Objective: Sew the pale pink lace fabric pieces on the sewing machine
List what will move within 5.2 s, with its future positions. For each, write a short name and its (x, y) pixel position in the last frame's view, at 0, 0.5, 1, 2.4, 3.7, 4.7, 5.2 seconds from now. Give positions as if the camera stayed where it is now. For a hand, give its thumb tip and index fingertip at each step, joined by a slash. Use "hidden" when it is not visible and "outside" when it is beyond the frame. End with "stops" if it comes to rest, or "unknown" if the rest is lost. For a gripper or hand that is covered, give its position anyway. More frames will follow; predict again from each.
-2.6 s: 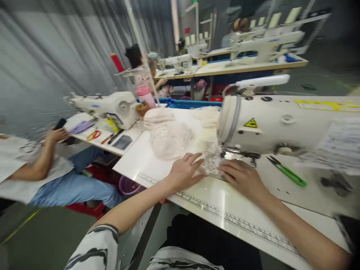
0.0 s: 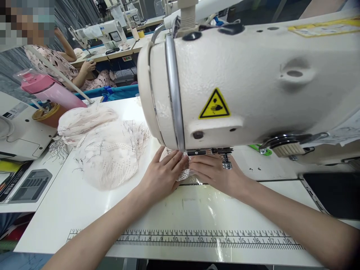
pale pink lace fabric piece: (179, 165) (181, 164) (176, 156) (171, 155) (172, 154) (176, 156) (175, 155)
left hand: (184, 172)/(189, 157) (185, 169)/(189, 156) (177, 172)/(188, 161) (168, 163)/(173, 165) (180, 169)/(187, 157) (183, 170)/(187, 156) (183, 168)/(189, 156)

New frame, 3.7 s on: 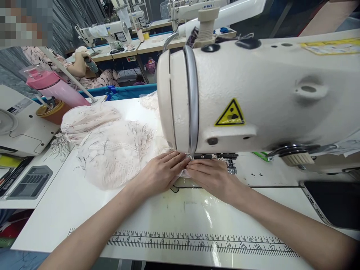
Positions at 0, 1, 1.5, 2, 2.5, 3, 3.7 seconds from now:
pale pink lace fabric piece: (175, 156) (179, 158) (178, 157) (175, 153) (178, 159) (178, 159) (179, 166)
left hand: (183, 171)/(190, 160) (186, 173)/(190, 159) (186, 171)/(192, 158) (184, 172)/(190, 167) (178, 172)/(180, 174) (183, 181)/(186, 174) (173, 181)/(187, 161)
right hand: (193, 171)/(186, 173) (205, 164)/(196, 169) (203, 164)/(192, 160) unknown

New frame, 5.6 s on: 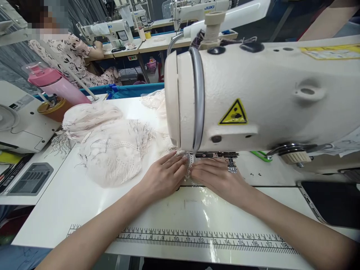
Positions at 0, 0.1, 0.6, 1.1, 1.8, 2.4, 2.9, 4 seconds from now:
pale pink lace fabric piece: (179, 156) (179, 156) (178, 154) (172, 150) (170, 150) (172, 150) (169, 147) (165, 143)
left hand: (184, 172)/(187, 169) (184, 172)/(186, 168) (180, 168)/(184, 164) (183, 169)/(189, 158) (184, 171)/(191, 159) (184, 170)/(193, 163) (185, 168)/(190, 157) (186, 169)/(186, 155)
right hand: (198, 171)/(194, 176) (197, 171)/(193, 176) (196, 169)/(192, 173) (200, 163)/(190, 169) (202, 161)/(194, 155) (201, 159)/(190, 158) (198, 167)/(190, 160) (199, 166)/(193, 160)

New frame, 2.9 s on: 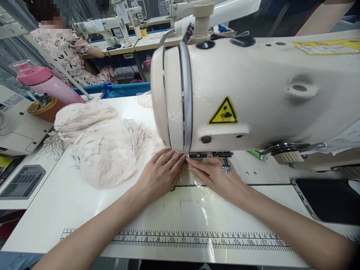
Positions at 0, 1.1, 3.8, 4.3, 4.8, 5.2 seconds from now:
pale pink lace fabric piece: (109, 153) (109, 153) (181, 191) (180, 189) (178, 171) (174, 172)
left hand: (181, 168)/(185, 157) (181, 169)/(182, 155) (191, 172)/(190, 158) (189, 171)/(190, 158) (192, 198)/(191, 186) (166, 208)/(175, 204)

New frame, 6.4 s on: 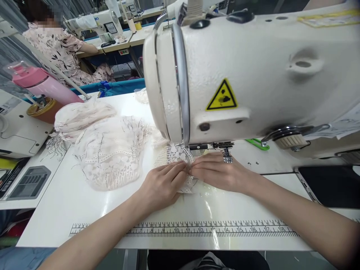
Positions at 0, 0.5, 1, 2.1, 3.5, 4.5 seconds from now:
pale pink lace fabric piece: (175, 161) (177, 159) (175, 158) (172, 155) (169, 149) (173, 153)
left hand: (178, 179)/(187, 177) (185, 178)/(191, 173) (181, 175)/(186, 175) (177, 170)/(187, 155) (184, 166)/(189, 163) (174, 167)/(186, 157)
right hand: (199, 171)/(191, 172) (203, 163)/(195, 168) (199, 167)/(191, 170) (200, 160)/(190, 163) (205, 155)/(192, 156) (190, 167)/(186, 172)

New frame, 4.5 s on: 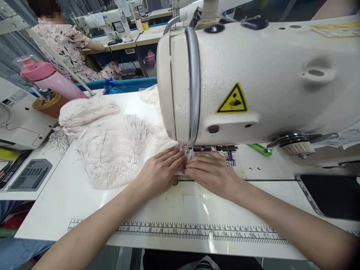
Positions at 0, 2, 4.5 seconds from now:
pale pink lace fabric piece: (175, 154) (173, 150) (169, 145)
left hand: (176, 167)/(188, 158) (182, 170)/(194, 159) (183, 165)/(191, 156)
right hand: (192, 169)/(187, 173) (202, 157)/(195, 162) (199, 156)/(191, 155)

